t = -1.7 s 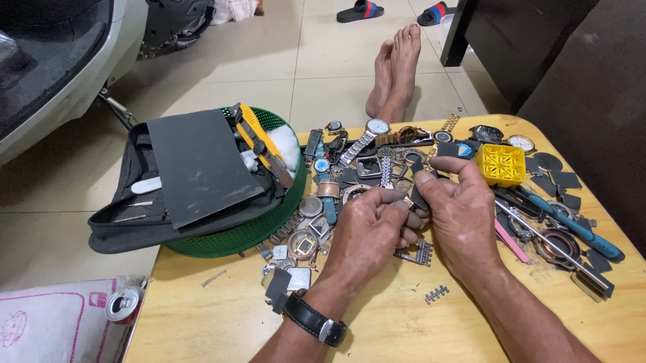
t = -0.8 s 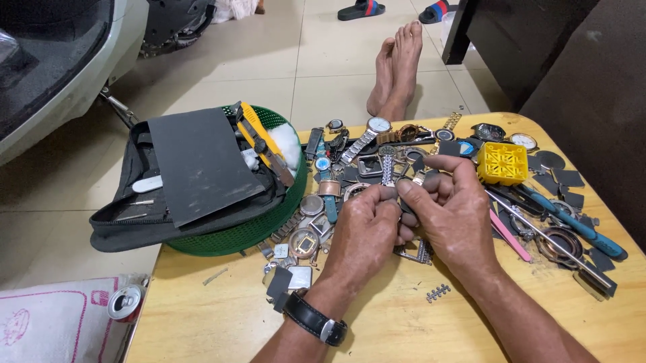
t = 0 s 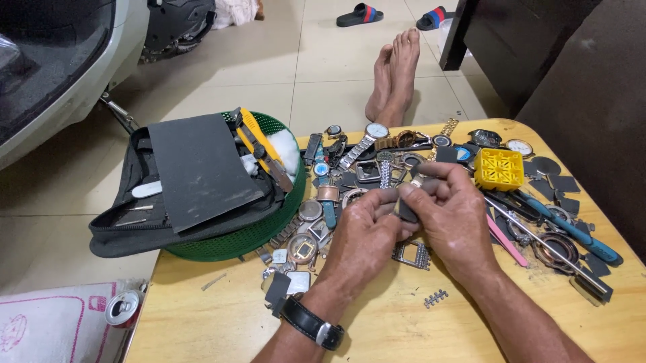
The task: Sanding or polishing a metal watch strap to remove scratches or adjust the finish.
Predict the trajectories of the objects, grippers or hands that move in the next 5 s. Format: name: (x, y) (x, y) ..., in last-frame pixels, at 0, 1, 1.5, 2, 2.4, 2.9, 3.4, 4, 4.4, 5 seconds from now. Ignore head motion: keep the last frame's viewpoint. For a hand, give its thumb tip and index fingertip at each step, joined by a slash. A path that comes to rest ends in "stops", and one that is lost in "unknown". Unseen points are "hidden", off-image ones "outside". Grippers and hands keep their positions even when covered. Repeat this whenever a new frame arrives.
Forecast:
metal link watch strap: (414, 186) (406, 215) (403, 211) (402, 215) (400, 194) (398, 197) (401, 214) (408, 196) (405, 208) (397, 203)
small dark sandpaper piece: (408, 210) (404, 203) (405, 200) (405, 201) (392, 212) (394, 210) (405, 203) (405, 205) (410, 195) (404, 198)
left hand: (395, 220)/(408, 198) (398, 231)/(387, 180) (402, 227)/(387, 180) (407, 233)/(386, 179) (406, 229)/(381, 179) (396, 232)/(384, 185) (398, 231)/(387, 184) (403, 213)/(387, 185) (400, 216)/(384, 182) (403, 217)/(382, 180)
right hand: (407, 186)/(425, 168) (406, 182)/(412, 175) (411, 184)/(413, 176) (415, 185)/(422, 174) (387, 197)/(405, 176) (390, 197)/(402, 178) (408, 189)/(419, 177) (412, 190)/(422, 173) (413, 180)/(420, 174) (401, 186)/(425, 169)

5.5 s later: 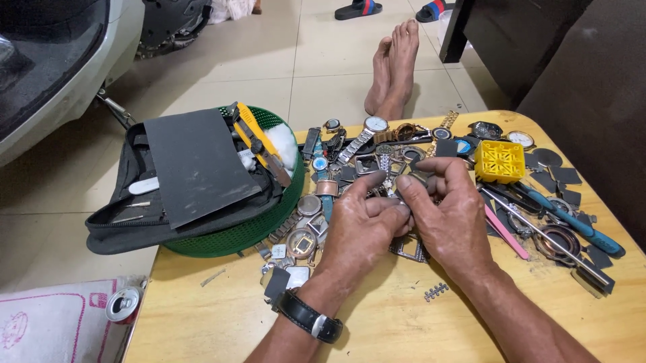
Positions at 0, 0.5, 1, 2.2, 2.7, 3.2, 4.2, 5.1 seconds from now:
metal link watch strap: (398, 199) (413, 204) (414, 204) (404, 204) stops
left hand: (401, 212)/(381, 175) (404, 214)/(383, 174) (413, 219)/(408, 197) (413, 215)/(409, 208) (395, 205)/(400, 197) (399, 210)/(403, 194) (399, 208)/(404, 194) (401, 208)/(408, 201)
right hand: (404, 178)/(420, 166) (418, 172)/(429, 164) (424, 171)/(439, 161) (414, 183)/(416, 172) (420, 180)/(428, 169) (418, 181)/(423, 172) (411, 176)/(419, 178) (414, 179)/(421, 186)

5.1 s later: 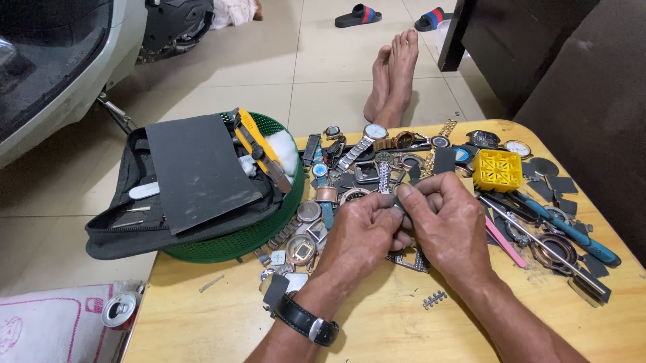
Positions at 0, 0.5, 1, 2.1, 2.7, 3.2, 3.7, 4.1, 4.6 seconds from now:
small dark sandpaper piece: (401, 201) (423, 225) (421, 207) (412, 201) (412, 201) (411, 200) (411, 205) (411, 194) (411, 202)
left hand: (396, 214)/(403, 207) (392, 205)/(394, 185) (396, 212)/(397, 188) (393, 216)/(388, 187) (393, 216)/(386, 187) (395, 216)/(393, 191) (392, 213)/(394, 200) (392, 212)/(389, 188) (388, 208)/(385, 185)
right hand: (408, 186)/(415, 192) (430, 208)/(434, 217) (426, 187)/(432, 192) (418, 185)/(424, 185) (423, 182)/(425, 187) (417, 185)/(424, 189) (416, 193)/(419, 182) (418, 194)/(425, 179) (416, 192)/(413, 182)

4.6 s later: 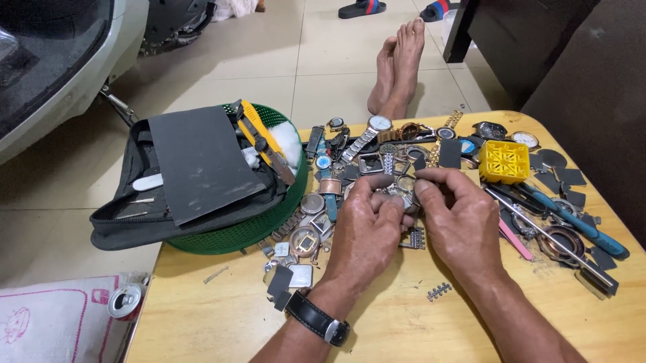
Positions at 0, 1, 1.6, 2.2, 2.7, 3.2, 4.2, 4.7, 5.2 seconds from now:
left hand: (393, 202)/(390, 178) (392, 205)/(389, 180) (389, 206)/(390, 178) (390, 209)/(392, 177) (389, 209)/(388, 176) (384, 208)/(382, 174) (394, 210)/(393, 183) (390, 211)/(388, 181) (387, 208)/(401, 189)
right hand: (422, 185)/(419, 176) (426, 191)/(422, 185) (422, 192)/(411, 185) (419, 190)/(425, 180) (418, 190)/(419, 182) (420, 194)/(421, 187) (416, 193)/(419, 188) (417, 194)/(417, 189) (427, 184)/(431, 178)

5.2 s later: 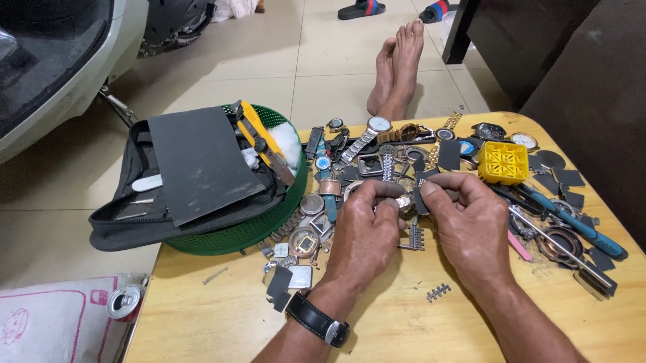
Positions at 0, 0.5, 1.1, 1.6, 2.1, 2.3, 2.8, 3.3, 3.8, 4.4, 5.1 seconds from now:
small dark sandpaper piece: (421, 200) (411, 206) (413, 206) (416, 202) (412, 207) (411, 210) (414, 205) (422, 185) (418, 189) stops
left hand: (387, 208)/(401, 190) (392, 210)/(393, 182) (391, 208)/(393, 178) (391, 207)/(394, 180) (395, 210)/(393, 177) (395, 210)/(390, 176) (396, 210)/(392, 177) (402, 215)/(393, 179) (400, 213)/(391, 178) (399, 213)/(389, 180) (403, 210)/(408, 190)
right hand: (427, 185)/(431, 178) (417, 194)/(420, 188) (422, 195)/(423, 191) (425, 193)/(425, 189) (420, 196)/(422, 191) (419, 198)/(421, 192) (424, 195)/(424, 189) (430, 187)/(434, 184) (425, 187)/(428, 184) stops

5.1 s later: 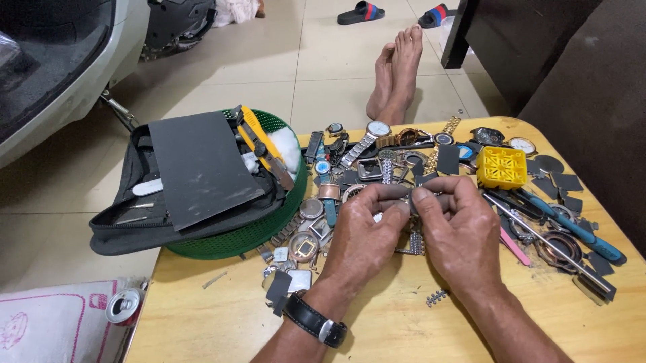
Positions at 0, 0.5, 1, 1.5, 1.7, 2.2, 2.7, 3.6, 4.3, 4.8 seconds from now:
small dark sandpaper piece: (418, 195) (422, 188) (421, 187) (421, 187) (424, 186) (412, 205) (424, 188) (423, 187) (407, 204) (407, 204)
left hand: (402, 212)/(407, 193) (397, 211)/(405, 195) (403, 211)/(397, 179) (403, 211)/(394, 175) (404, 213)/(393, 174) (399, 212)/(387, 176) (404, 213)/(391, 180) (405, 215)/(390, 182) (390, 209)/(384, 183) (393, 210)/(395, 178)

